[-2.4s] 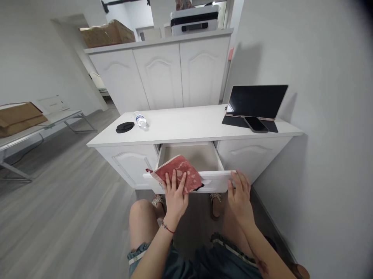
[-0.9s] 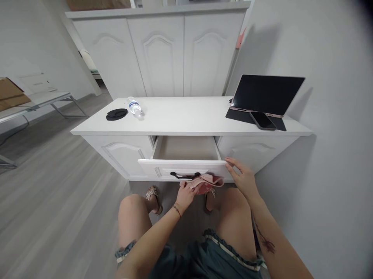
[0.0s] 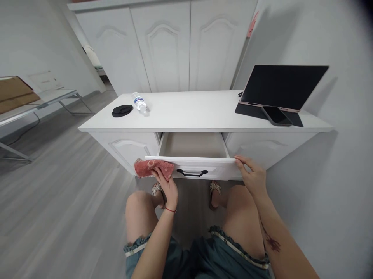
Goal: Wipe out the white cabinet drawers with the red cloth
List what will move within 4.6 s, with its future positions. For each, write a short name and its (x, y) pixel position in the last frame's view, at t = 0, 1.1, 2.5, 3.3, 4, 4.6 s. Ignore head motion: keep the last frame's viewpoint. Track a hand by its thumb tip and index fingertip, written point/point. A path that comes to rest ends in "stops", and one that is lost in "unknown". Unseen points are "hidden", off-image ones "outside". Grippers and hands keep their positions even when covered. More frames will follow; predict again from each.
red patterned cloth: (154, 167) (221, 172) (189, 196) (189, 195) (188, 203) (176, 188)
white drawer with black handle: (192, 167) (192, 167) (193, 161) (192, 144) stops
left hand: (168, 175)/(155, 166) (217, 187)/(224, 177) (183, 202)/(186, 198) (186, 200)/(188, 201) (185, 206)/(187, 199) (170, 189)/(172, 177)
right hand: (238, 161)/(234, 157) (241, 161)/(233, 157) (189, 171)/(185, 170) (188, 148)/(186, 149) (198, 191)/(190, 187) (193, 168)/(189, 161)

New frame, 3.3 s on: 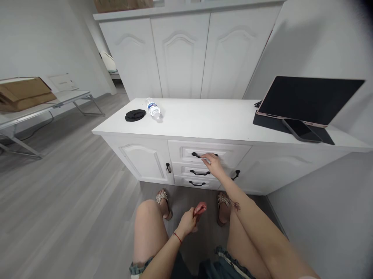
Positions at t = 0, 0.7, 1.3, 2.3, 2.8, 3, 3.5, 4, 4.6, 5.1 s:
red patterned cloth: (200, 209) (199, 218) (186, 200) (177, 205) (170, 209) (172, 207) (186, 177) (198, 180) (189, 176) (197, 174)
white drawer with black handle: (200, 171) (200, 171) (202, 171) (202, 182) (203, 199) (204, 207) stops
left hand: (197, 215)/(198, 215) (195, 221)/(197, 213) (180, 201)/(183, 188) unknown
right hand: (203, 159)/(200, 159) (210, 206)/(202, 201) (204, 179)/(200, 171) (202, 195)/(200, 187) (204, 216)/(201, 203) (205, 225)/(202, 211) (204, 223)/(200, 211) (203, 223)/(200, 210) (203, 222)/(199, 215) (203, 223)/(198, 214)

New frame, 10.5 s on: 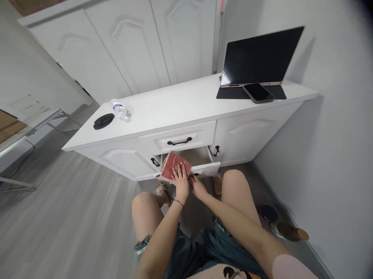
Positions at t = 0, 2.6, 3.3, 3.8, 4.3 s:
red patterned cloth: (175, 167) hidden hidden (192, 175) (158, 183)
right hand: (192, 185)/(187, 177) (217, 158)/(215, 164) (216, 157)/(215, 164) (214, 158)/(214, 163) (202, 166)/(204, 165)

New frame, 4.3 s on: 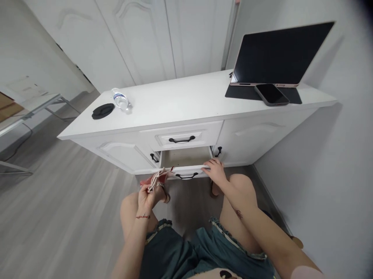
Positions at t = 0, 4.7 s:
red patterned cloth: (156, 180) (181, 151)
white drawer with black handle: (186, 172) (179, 157)
right hand: (203, 167)/(204, 166) (183, 152)/(182, 151)

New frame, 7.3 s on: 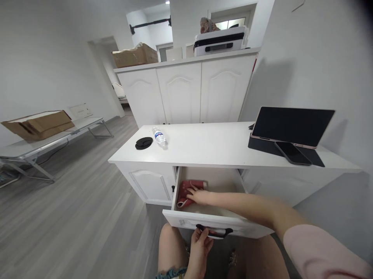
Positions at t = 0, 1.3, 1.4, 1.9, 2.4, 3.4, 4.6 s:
red patterned cloth: hidden (218, 182) (220, 186) (214, 203) (200, 200) (259, 177) (188, 196)
white drawer with black handle: (214, 225) (215, 224) (215, 224) (215, 224) (215, 224) (213, 207) hidden
left hand: (207, 228)/(205, 234) (207, 229)/(203, 235) (207, 229)/(204, 234) (208, 229)/(204, 234) (207, 229)/(203, 234) (207, 211)/(204, 214) unknown

